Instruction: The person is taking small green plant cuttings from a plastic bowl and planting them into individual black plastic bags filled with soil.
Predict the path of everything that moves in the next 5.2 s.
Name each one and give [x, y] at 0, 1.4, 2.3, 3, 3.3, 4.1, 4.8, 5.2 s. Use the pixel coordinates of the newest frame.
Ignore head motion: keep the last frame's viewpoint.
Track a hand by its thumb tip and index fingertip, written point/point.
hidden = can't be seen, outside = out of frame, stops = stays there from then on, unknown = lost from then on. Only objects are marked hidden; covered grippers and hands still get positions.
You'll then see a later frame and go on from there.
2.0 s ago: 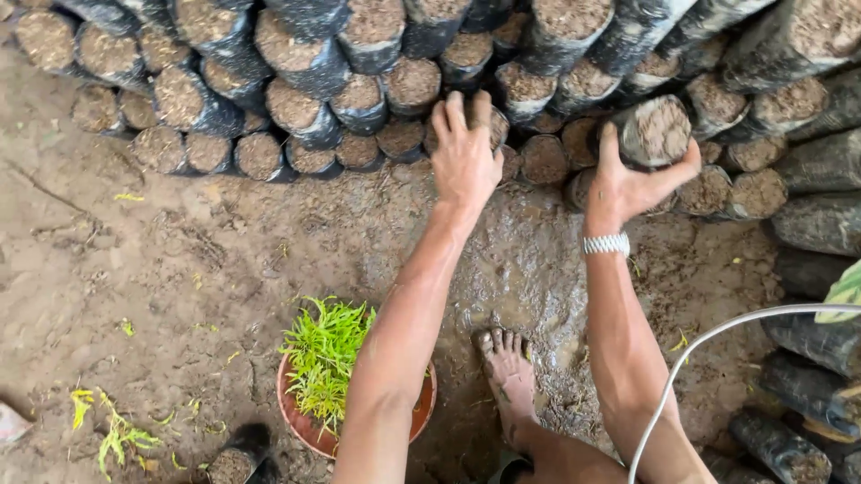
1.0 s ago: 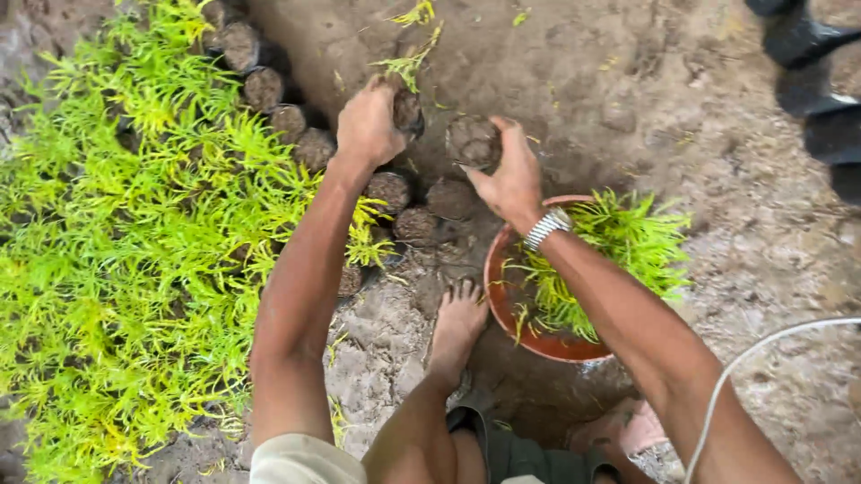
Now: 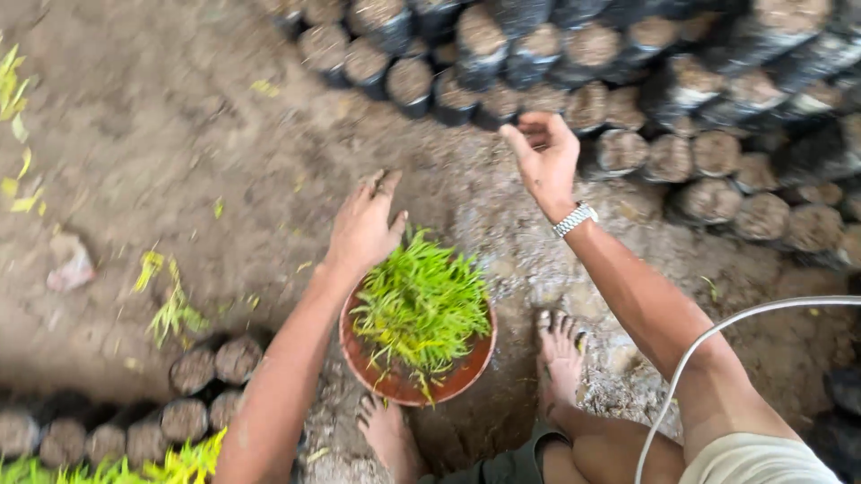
black soil-filled bag: hidden [800, 20] [332, 262] [112, 398] hidden hidden hidden hidden
black soil-filled bag: hidden [807, 142] [446, 219] [135, 375] hidden hidden hidden hidden
left hand: [402, 214]/[396, 173] [779, 79]/outside [359, 280]/[346, 232] [155, 400]/[128, 376] [139, 371]/[129, 349] [184, 362]/[185, 355] [194, 312]/[183, 339] [350, 237]/[330, 236]
right hand: [505, 127]/[522, 118] [792, 116]/[851, 122] [438, 238]/[430, 184] [138, 400]/[100, 377] [142, 362]/[136, 338] [334, 239]/[327, 227] [385, 199]/[381, 189] [566, 153]/[578, 140]

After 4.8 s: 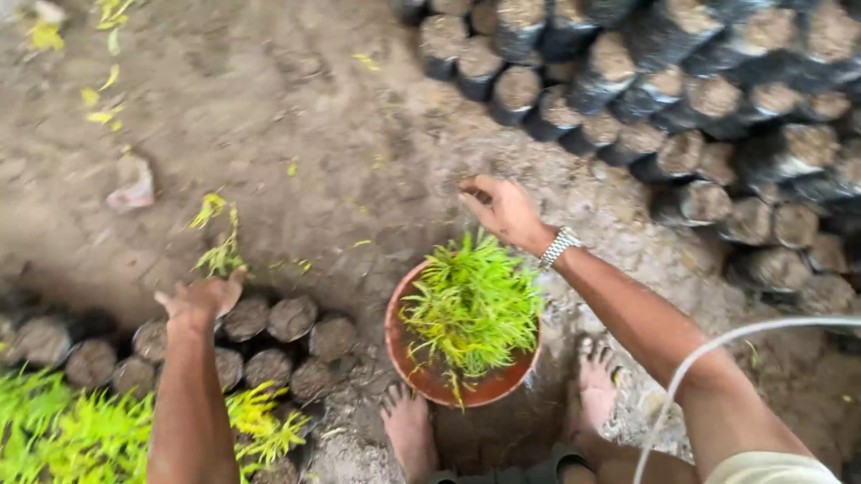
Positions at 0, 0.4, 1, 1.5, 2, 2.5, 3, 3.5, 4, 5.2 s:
orange plastic bowl of cuttings: [463, 329] [463, 329] [463, 329] [463, 329] [463, 329] [463, 329] [463, 329] [463, 329] [463, 329] [378, 200]
black soil-filled bag: hidden hidden hidden [676, 221] [597, 225] [432, 237] [91, 272] hidden hidden [113, 328]
black soil-filled bag: hidden hidden hidden [746, 278] [746, 275] [522, 208] [250, 237] [131, 286] hidden [161, 300]
left hand: [239, 266]/[218, 290] [416, 227]/[394, 221] [678, 236]/[740, 196] [660, 238]/[690, 206] [580, 240]/[614, 208] [441, 259]/[431, 233] [138, 291]/[109, 258] [115, 292]/[113, 266] [152, 266]/[134, 248] [289, 299]/[279, 292]
right hand: [464, 198]/[460, 187] [645, 194]/[659, 184] [727, 273]/[800, 244] [725, 291]/[783, 262] [738, 292]/[751, 253] [539, 220]/[509, 196] [249, 251]/[235, 227] [146, 302]/[128, 268] [512, 186]/[518, 176] [464, 215]/[470, 199]

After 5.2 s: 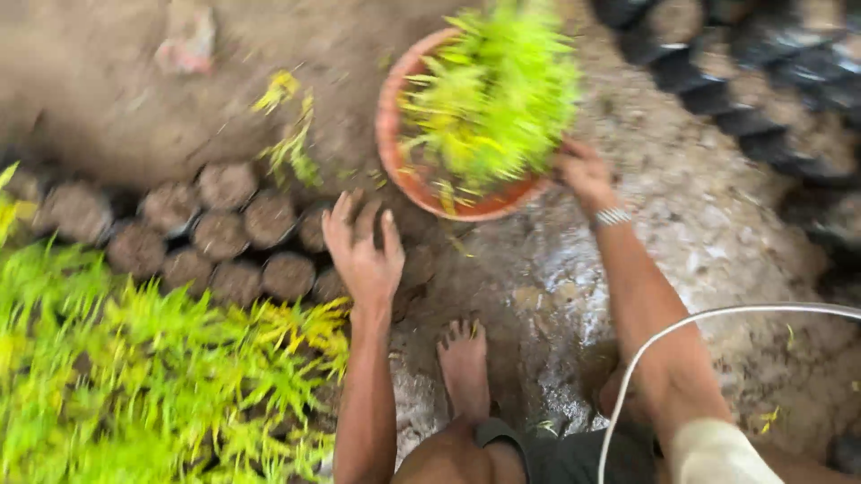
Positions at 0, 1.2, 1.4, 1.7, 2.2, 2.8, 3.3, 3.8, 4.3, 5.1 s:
orange plastic bowl of cuttings: [471, 121] [356, 34] stops
black soil-filled bag: hidden [859, 220] [859, 220] [810, 213] outside outside outside hidden hidden outside
black soil-filled bag: hidden outside outside outside outside outside [820, 64] hidden hidden [37, 127]
left hand: [388, 214]/[378, 204] outside outside [790, 239]/[807, 189] [856, 349]/[837, 283] outside/[860, 262] outside/[751, 42] unknown
right hand: [547, 157]/[553, 141] outside outside outside outside outside outside unknown

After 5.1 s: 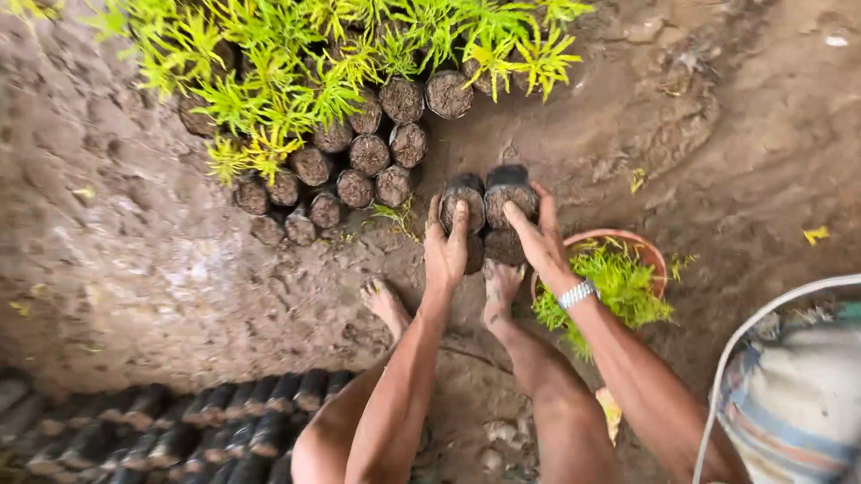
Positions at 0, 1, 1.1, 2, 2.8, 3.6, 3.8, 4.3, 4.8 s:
orange plastic bowl of cuttings: [603, 282] [603, 282] [603, 282] [603, 282] [606, 288] [644, 174] stops
black soil-filled bag: [467, 253] [452, 185] [455, 187] [523, 174] stops
black soil-filled bag: [504, 245] [495, 170] [506, 176] [545, 135] stops
black soil-filled bag: [461, 207] [458, 160] stops
black soil-filled bag: [510, 200] [499, 137] stops
left hand: [462, 202]/[437, 193] [468, 191]/[437, 162] [470, 193]/[443, 167] [541, 195]/[529, 171] [564, 261]/[550, 252] [609, 149]/[613, 115] [569, 182]/[574, 167] [488, 261]/[500, 244] [465, 131]/[453, 76]
right hand: [502, 204]/[531, 184] [472, 184]/[512, 148] [484, 187]/[522, 155] [590, 245]/[600, 235] [656, 339]/[660, 330] [674, 226]/[661, 223] [684, 244]/[692, 240] [651, 190]/[675, 164] [640, 209]/[648, 188]

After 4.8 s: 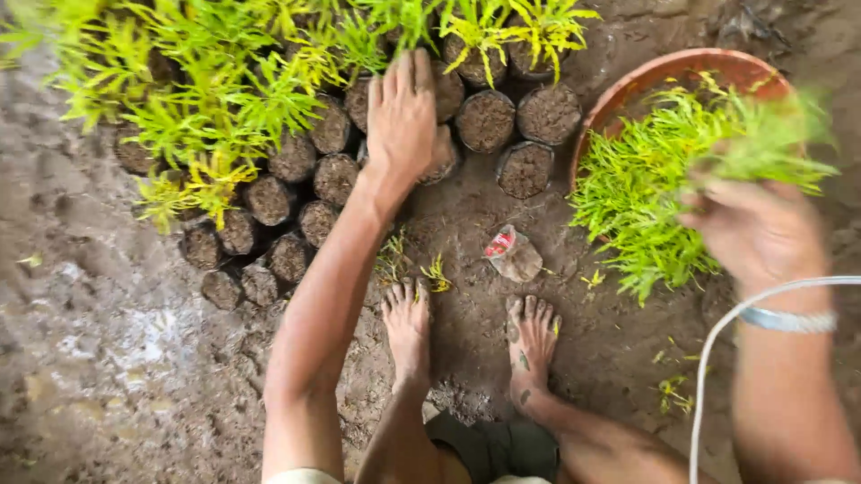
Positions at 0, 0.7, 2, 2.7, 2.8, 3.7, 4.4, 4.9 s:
green plant cutting: [760, 145] [596, 60] [617, 125] [600, 129] [601, 129] [524, 63] [475, 61] [446, 93]
left hand: [444, 128]/[417, 50] [441, 121]/[418, 67] [402, 105]/[453, 105] [426, 97]/[467, 80] [417, 109]/[441, 74] [414, 118]/[408, 128] [410, 126]/[424, 82] [437, 127]/[417, 83]
right hand: [711, 186]/[717, 153] [566, 90]/[596, 133] [581, 146]/[611, 136] [567, 149]/[575, 158] [567, 151]/[569, 160] [487, 80]/[492, 78] [450, 82]/[456, 71] [515, 120]/[514, 86]

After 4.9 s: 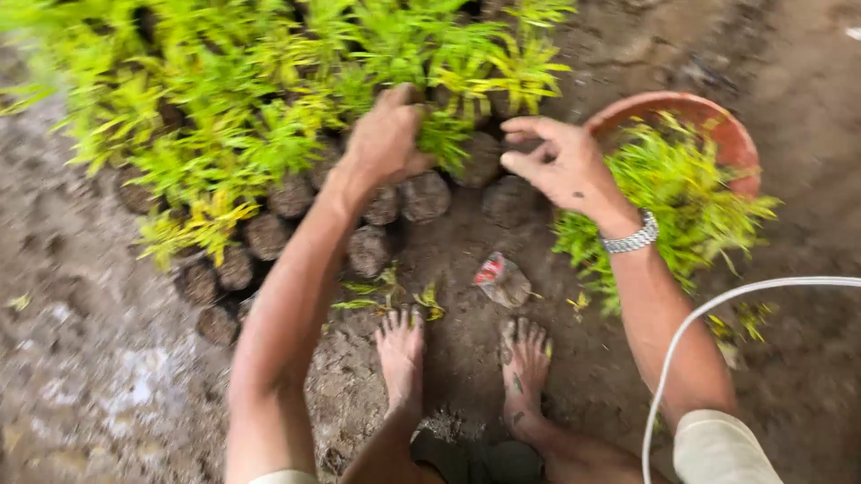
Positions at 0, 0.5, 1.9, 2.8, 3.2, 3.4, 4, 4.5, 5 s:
left hand: [434, 165]/[415, 126] [394, 135]/[414, 127] [410, 144]/[432, 103] [398, 148]/[438, 107] [422, 156]/[426, 121] [437, 154]/[437, 115] [478, 162]/[483, 116] [576, 219]/[580, 214] [557, 252]/[562, 241]
right hand: [507, 159]/[505, 129] [636, 329]/[642, 304] [498, 352]/[508, 321] [500, 348]/[511, 317] [488, 409]/[496, 377] [494, 414]/[501, 381] [491, 379]/[500, 347] [572, 274]/[591, 254] [752, 247]/[760, 238]

